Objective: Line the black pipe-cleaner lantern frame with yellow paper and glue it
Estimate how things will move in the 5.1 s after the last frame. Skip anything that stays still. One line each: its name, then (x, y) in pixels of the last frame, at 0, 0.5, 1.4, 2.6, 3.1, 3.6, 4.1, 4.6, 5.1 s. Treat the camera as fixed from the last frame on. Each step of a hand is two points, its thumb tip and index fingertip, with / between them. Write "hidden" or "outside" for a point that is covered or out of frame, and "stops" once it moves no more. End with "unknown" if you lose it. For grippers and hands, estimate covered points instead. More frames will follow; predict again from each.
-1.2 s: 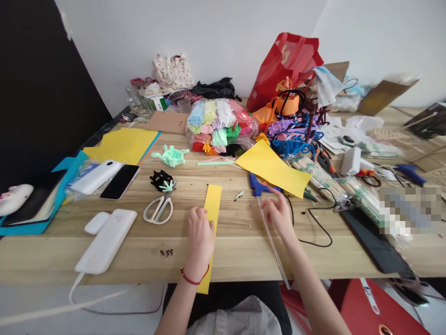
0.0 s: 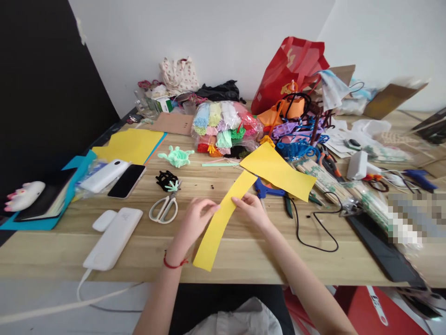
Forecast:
narrow yellow paper strip: (222, 214) (237, 212) (246, 223) (245, 226) (243, 230) (238, 225) (234, 222) stops
black pipe-cleaner lantern frame: (168, 181) (173, 169) (228, 182) (237, 181) (236, 182) (234, 183) (233, 183) (233, 186) (234, 187)
left hand: (213, 206)/(211, 207) (185, 176)/(173, 163) (222, 189)/(223, 180) (227, 194)/(226, 189) (231, 195)/(234, 187) (231, 193)/(230, 199) (230, 194)/(228, 196) (232, 196)/(226, 200) (232, 198)/(228, 198)
right hand: (233, 200)/(229, 197) (243, 187)/(242, 184) (241, 190)/(244, 195) (244, 190)/(248, 197) (242, 191)/(247, 197) (240, 194)/(244, 202) (239, 194)/(243, 203) (238, 194)/(243, 190) (237, 195)/(238, 194)

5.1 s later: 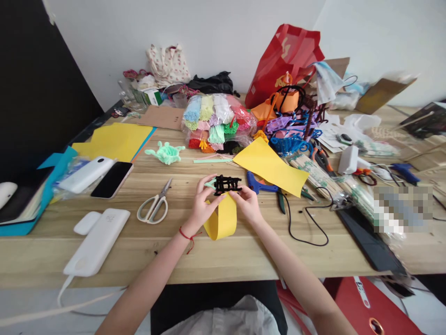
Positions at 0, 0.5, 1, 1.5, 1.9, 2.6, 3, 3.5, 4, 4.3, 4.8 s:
narrow yellow paper strip: (225, 222) (221, 224) (220, 223) (217, 222) (214, 218) (171, 178) stops
black pipe-cleaner lantern frame: (226, 184) (225, 184) (226, 184) (226, 184) (228, 185) (227, 183) (221, 183) (206, 181) (208, 186) stops
left hand: (225, 195)/(220, 195) (220, 190)/(216, 197) (219, 189)/(219, 196) (220, 190)/(219, 196) (212, 185)/(210, 189) unknown
right hand: (229, 192)/(231, 191) (229, 191)/(228, 192) (228, 191)/(230, 192) (232, 189)/(231, 193) (232, 189)/(231, 192) (234, 192)/(237, 189) (229, 201)/(228, 189) (265, 179)/(265, 173) (289, 183)/(310, 178) (290, 185)/(311, 179) (293, 182)/(306, 178)

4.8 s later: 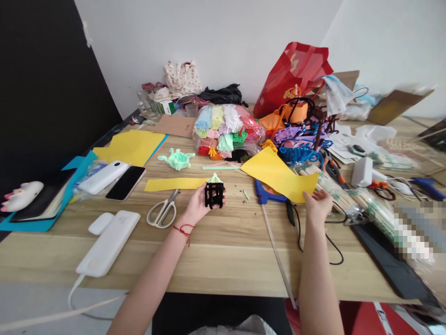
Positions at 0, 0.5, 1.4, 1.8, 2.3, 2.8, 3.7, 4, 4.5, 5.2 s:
wide yellow paper sheet: (279, 175) (303, 173) (260, 198) (257, 199) (254, 199) (254, 223) (260, 219) (257, 213) (262, 210) (269, 213)
black pipe-cleaner lantern frame: (214, 194) (213, 191) (206, 190) (207, 191) (207, 192) (210, 192) (233, 207) (235, 203) (237, 203) (245, 202)
left hand: (207, 183)/(221, 186) (206, 181)/(219, 183) (202, 181)/(211, 178) (204, 181)/(212, 178) (206, 181)/(212, 180) (204, 179)/(214, 179) (223, 210)/(215, 209) (220, 193)/(221, 189) (228, 199)/(229, 194) (230, 207)/(235, 195)
right hand: (303, 193)/(316, 188) (334, 185)/(336, 184) (300, 194)/(299, 191) (296, 189)/(296, 189) (296, 190)/(305, 179) (229, 214)/(225, 199) (236, 203)/(232, 197) (241, 198)/(234, 189) (235, 203)/(239, 188) (242, 200)/(245, 188)

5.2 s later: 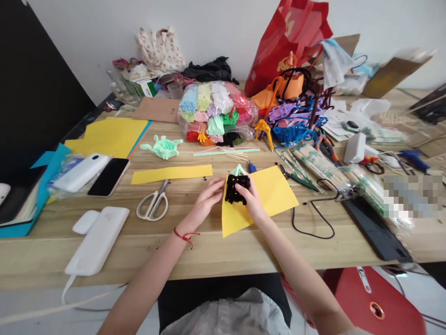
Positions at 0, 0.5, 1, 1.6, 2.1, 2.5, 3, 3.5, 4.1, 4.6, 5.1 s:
wide yellow paper sheet: (263, 196) (266, 199) (266, 200) (265, 200) (249, 199) (238, 207) (239, 222) (239, 222) (220, 204) (220, 199) (219, 211)
black pipe-cleaner lantern frame: (238, 188) (243, 185) (243, 185) (242, 187) (263, 174) (304, 172) (307, 174) stops
left hand: (223, 194)/(228, 181) (233, 201)/(227, 192) (230, 195)/(227, 195) (229, 195)/(227, 197) (219, 188)/(215, 191) (206, 192)/(202, 194) (211, 204)/(205, 204) (200, 198)/(195, 199) (169, 193)/(168, 196) (170, 193)/(166, 196) (166, 190)/(162, 193)
right hand: (235, 186)/(238, 173) (243, 182)/(246, 170) (242, 183)/(248, 170) (240, 185)/(245, 172) (259, 176)/(274, 160) (298, 173)/(306, 157) (220, 192)/(234, 181) (229, 184)/(231, 185) (269, 189)/(271, 187) (266, 200)/(267, 196) (269, 206)/(267, 200)

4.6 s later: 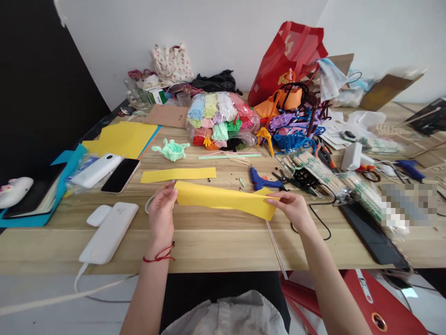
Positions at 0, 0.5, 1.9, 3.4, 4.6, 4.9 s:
wide yellow paper sheet: (224, 198) (223, 209) (226, 189) (224, 185) (231, 185) (232, 186)
left hand: (178, 190)/(175, 193) (176, 187)/(172, 190) (219, 146)/(218, 147) (216, 149)/(215, 142) (214, 150)/(216, 149) (220, 148)/(218, 155)
right hand: (266, 200)/(267, 198) (269, 206)/(267, 202) (216, 149)/(221, 151) (225, 145)/(227, 146) (221, 150)/(226, 156) (223, 152)/(229, 158)

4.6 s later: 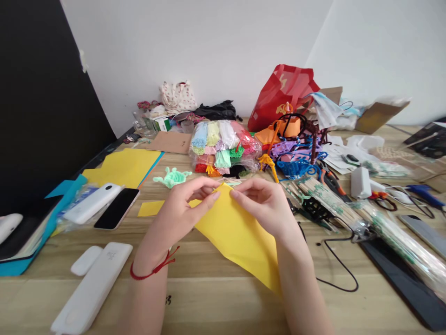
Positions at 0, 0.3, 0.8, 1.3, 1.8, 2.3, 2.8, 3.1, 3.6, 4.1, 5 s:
wide yellow paper sheet: (242, 235) (243, 237) (241, 235) (241, 236) (243, 237) (241, 240) (233, 220) (214, 205) (213, 185) (213, 180) (228, 230)
left hand: (222, 192)/(223, 190) (228, 191)/(225, 197) (226, 186)/(225, 195) (224, 186)/(220, 200) (231, 190)/(228, 192) (225, 186)/(221, 201) (193, 174)/(193, 185) (171, 169)/(171, 178) (156, 170)/(160, 174) (150, 164)/(157, 167) (193, 180)/(199, 185)
right hand: (229, 193)/(234, 198) (231, 195)/(238, 201) (230, 198)/(235, 203) (227, 199)/(233, 204) (226, 197)/(228, 202) (224, 197)/(226, 202) (233, 204)/(241, 206) (243, 207)/(250, 205) (259, 185)/(261, 184) (261, 181)/(284, 152) (224, 200)/(226, 207)

